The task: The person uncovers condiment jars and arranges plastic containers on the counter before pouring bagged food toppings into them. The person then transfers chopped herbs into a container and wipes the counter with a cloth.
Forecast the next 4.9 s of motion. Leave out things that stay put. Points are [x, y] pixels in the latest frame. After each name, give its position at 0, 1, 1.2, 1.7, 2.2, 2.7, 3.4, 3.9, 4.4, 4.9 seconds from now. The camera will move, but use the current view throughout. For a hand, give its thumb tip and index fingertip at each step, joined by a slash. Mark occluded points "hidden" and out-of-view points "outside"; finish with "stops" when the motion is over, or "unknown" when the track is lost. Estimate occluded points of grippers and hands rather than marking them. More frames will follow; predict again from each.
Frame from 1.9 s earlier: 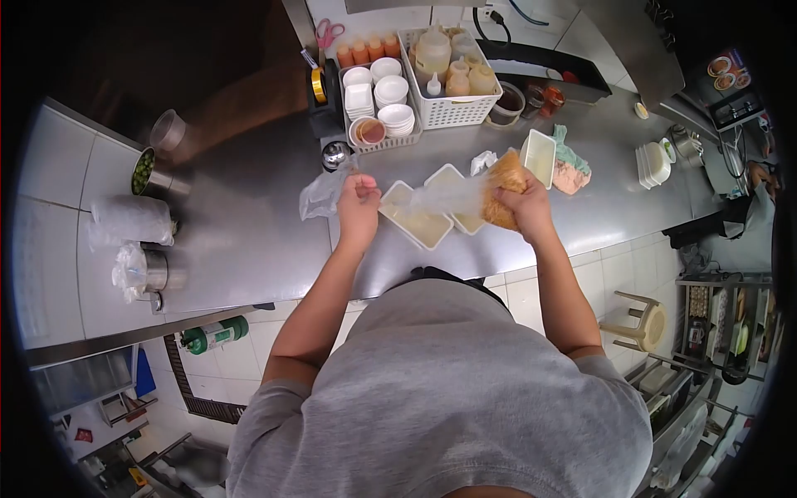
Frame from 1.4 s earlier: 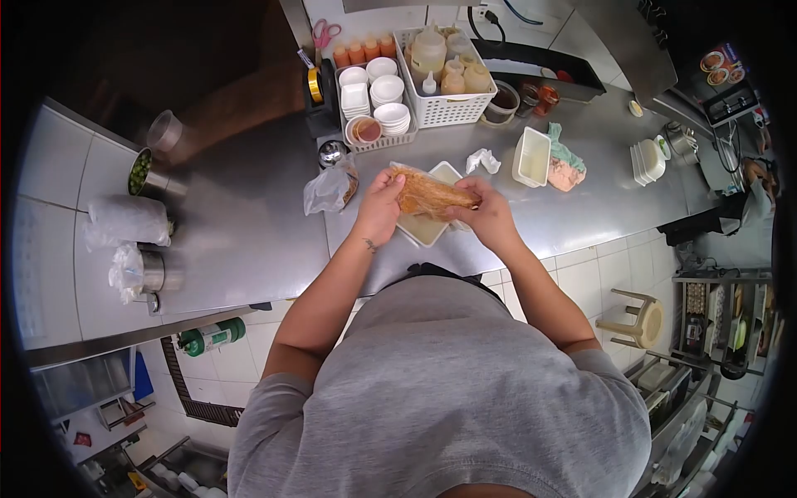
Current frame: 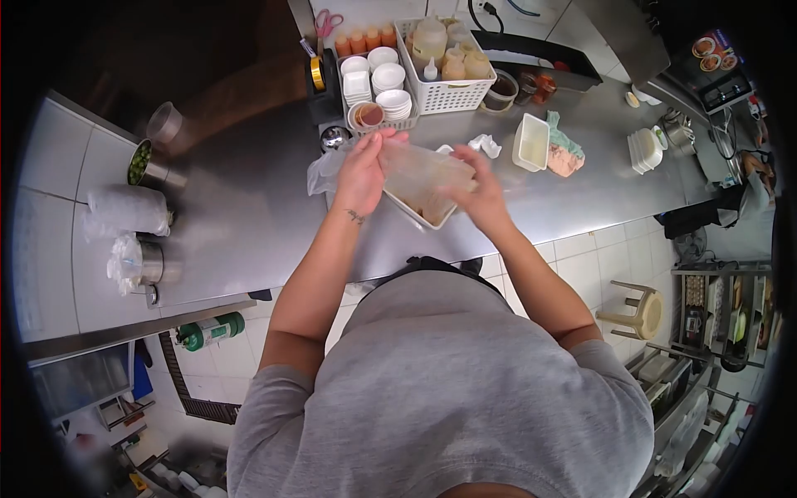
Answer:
clear plastic bag for orange topping: [421, 172] [468, 156] [476, 159] [284, 426] outside hidden hidden hidden hidden hidden
clear plastic bag with blue print: [324, 173] [324, 173] [324, 173] [324, 173] [324, 173] [324, 173] [324, 173] [337, 170] [501, 123] [503, 170]
left hand: [377, 134]/[394, 131] [404, 289]/[402, 278] [409, 336]/[406, 325] [297, 427]/[286, 422] outside/[342, 493] outside unknown
right hand: [453, 170]/[453, 162] [486, 148]/[476, 143] [505, 150]/[495, 144] [299, 426]/[294, 416] [310, 440]/[311, 433] [327, 429]/[327, 423] [526, 316]/[523, 309] [502, 216]/[501, 208] [527, 149]/[503, 143] [515, 193]/[523, 187]

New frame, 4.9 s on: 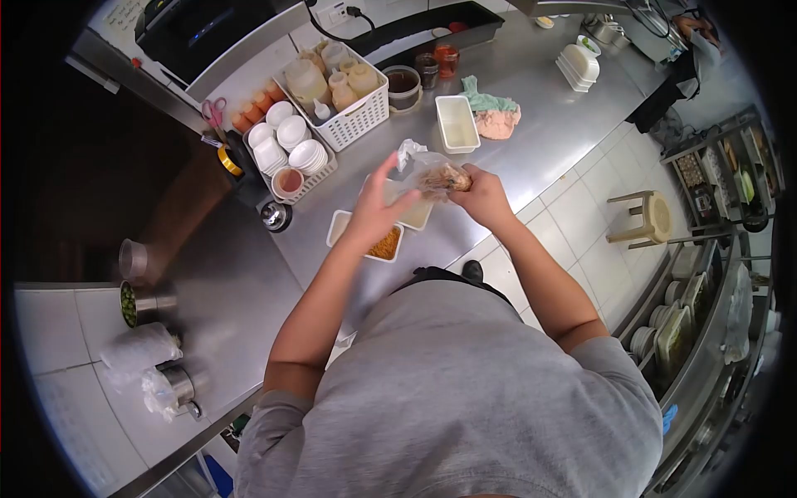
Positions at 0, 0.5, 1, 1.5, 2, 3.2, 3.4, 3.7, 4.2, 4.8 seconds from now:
clear plastic bag with blue print: [431, 176] [402, 175] [399, 175] [384, 175] [451, 159] [261, 208] [262, 221] [273, 224] [277, 255] [261, 245]
white rectangular plastic container: [374, 238] [374, 238] [374, 238] [374, 238] [374, 238] [365, 233] [385, 187] [396, 200] [379, 230] [375, 180]
white rectangular plastic container: [411, 209] [411, 209] [411, 209] [411, 209] [411, 209] [378, 194] [397, 149] [397, 157] [388, 185] [392, 203]
left hand: [408, 186]/[398, 160] [372, 163]/[376, 164] [359, 157]/[363, 156] [334, 157]/[343, 148] [336, 191]/[335, 173] [244, 218]/[242, 211] [246, 229]/[243, 223] [257, 234]/[255, 230] [267, 267]/[262, 264] [245, 260]/[239, 254]
right hand: [452, 194]/[458, 182] [439, 173]/[438, 163] [417, 171]/[420, 160] [401, 177]/[393, 167] [474, 164]/[467, 160] [385, 220]/[386, 213] [411, 174]/[413, 169] [418, 177]/[418, 173] [399, 226]/[398, 220] [400, 203]/[400, 200]

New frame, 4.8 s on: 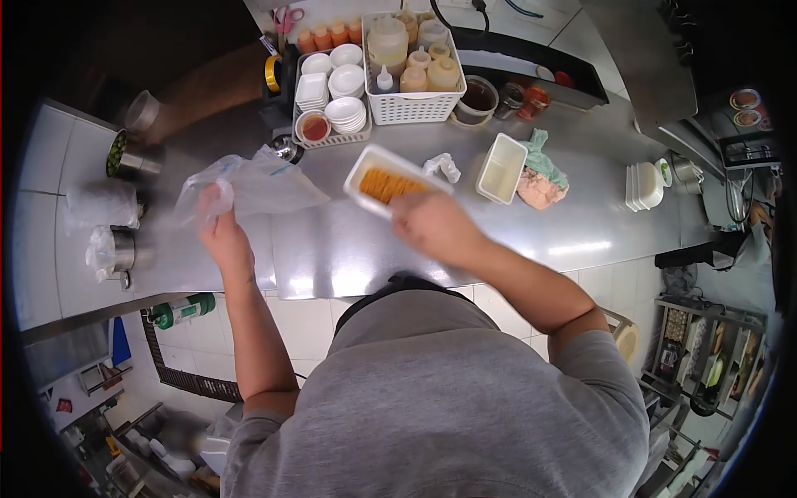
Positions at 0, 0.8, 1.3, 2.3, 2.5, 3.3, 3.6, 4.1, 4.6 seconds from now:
clear plastic bag with blue print: [249, 186] [250, 190] [269, 187] [331, 166] [321, 184] [264, 245] [390, 196] [574, 155] [572, 153]
white rectangular plastic container: [392, 184] [401, 189] [549, 44] [515, 58] stops
white rectangular plastic container: [397, 209] [389, 232] [522, 57] [485, 52] stops
green cloth: [542, 157] [542, 157] [542, 157] [541, 206] [572, 204] [371, 210] stops
pink cloth: [540, 190] [540, 190] [540, 190] [530, 242] [562, 230] [391, 251] stops
left hand: [227, 192]/[225, 183] [232, 198]/[232, 190] [246, 193]/[244, 186] [312, 160]/[311, 154] [305, 179]/[300, 170] [237, 251]/[233, 230] [404, 195]/[407, 176] [597, 158]/[582, 138] [506, 150]/[496, 136]
right hand: [401, 223]/[403, 220] [404, 222]/[405, 216] [537, 56]/[541, 55] [537, 230]/[548, 210] [570, 212]/[582, 199] [424, 243]/[425, 217] [644, 212]/[642, 210] [659, 186]/[668, 182] [659, 187]/[662, 190]

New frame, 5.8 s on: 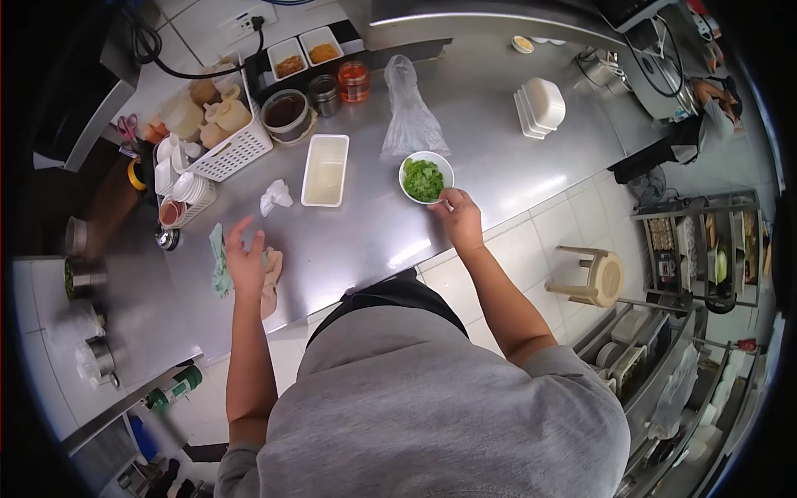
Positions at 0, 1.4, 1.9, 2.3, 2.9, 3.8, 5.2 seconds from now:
clear plastic bag with blue print: [410, 115] [410, 115] [410, 115] [410, 115] [403, 113] [288, 165] [202, 212]
white rectangular plastic container: [325, 171] [369, 191] [363, 192] stops
green cloth: [222, 261] [222, 261] [222, 261] [222, 261] [222, 261] [222, 261] [253, 278]
round white bowl: [426, 177] [423, 172] [423, 172] [423, 172] [423, 172] [421, 178] [217, 223]
crumpled white tissue: [275, 195] [275, 195] [275, 195] [288, 183] [424, 174] [421, 181] [218, 231]
chopped green herbs: [423, 179] [368, 195] stops
left hand: [258, 234]/[249, 221] [362, 207]/[353, 204] [328, 218]/[322, 213] [285, 188]/[278, 177] [342, 165]/[337, 148] [289, 163]/[272, 163] [262, 292]/[242, 267]
right hand: [434, 207]/[442, 195] [381, 196]/[369, 182] [364, 185]/[351, 164] [383, 143]/[379, 127] [411, 112]/[408, 96] [434, 204]/[414, 151] [216, 249]/[194, 207]

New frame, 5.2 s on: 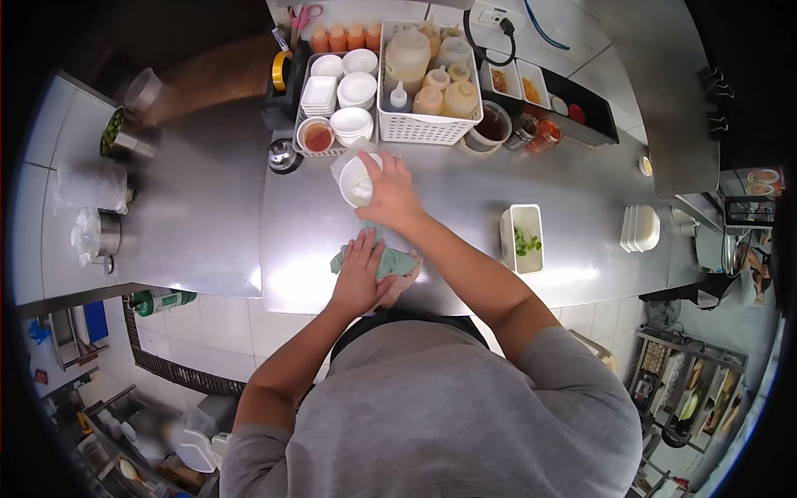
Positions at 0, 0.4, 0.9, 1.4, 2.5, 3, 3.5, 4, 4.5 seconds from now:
clear plastic bag with blue print: [349, 158] [316, 166] [326, 163] [326, 163] hidden hidden hidden hidden hidden
white rectangular plastic container: [523, 238] [523, 238] [523, 238] [515, 226] [489, 277] [221, 424] [141, 396] [107, 400] [73, 359]
green cloth: [384, 259] [424, 180] [437, 183] [448, 168] [423, 183] [423, 183] hidden hidden hidden
pink cloth: [401, 284] [446, 203] [449, 205] [419, 204] [440, 214] [440, 214] hidden hidden hidden
round white bowl: [365, 181] [340, 186] [340, 186] [340, 186] [340, 186] [340, 186] hidden hidden hidden
crumpled white tissue: [362, 189] [340, 191] [341, 192] [341, 192] [341, 192] hidden hidden hidden hidden
chopped green herbs: [527, 243] [527, 243] [520, 241] [515, 235] [497, 289] [219, 430] [141, 405] [107, 404] [72, 361]
left hand: [389, 278]/[380, 243] [443, 209]/[431, 182] [442, 183]/[449, 176] [473, 174]/[473, 162] [486, 308]/[456, 257] [234, 461]/[186, 464] [142, 426]/[115, 427] [105, 417]/[94, 424] [69, 376]/[61, 374]
right hand: [363, 211]/[364, 153] [353, 205]/[360, 155] [532, 232]/[546, 207] [522, 252]/[548, 211] [526, 326]/[519, 280] [211, 462]/[170, 456] [133, 409]/[132, 408] [92, 407]/[92, 410] [53, 356]/[52, 355]

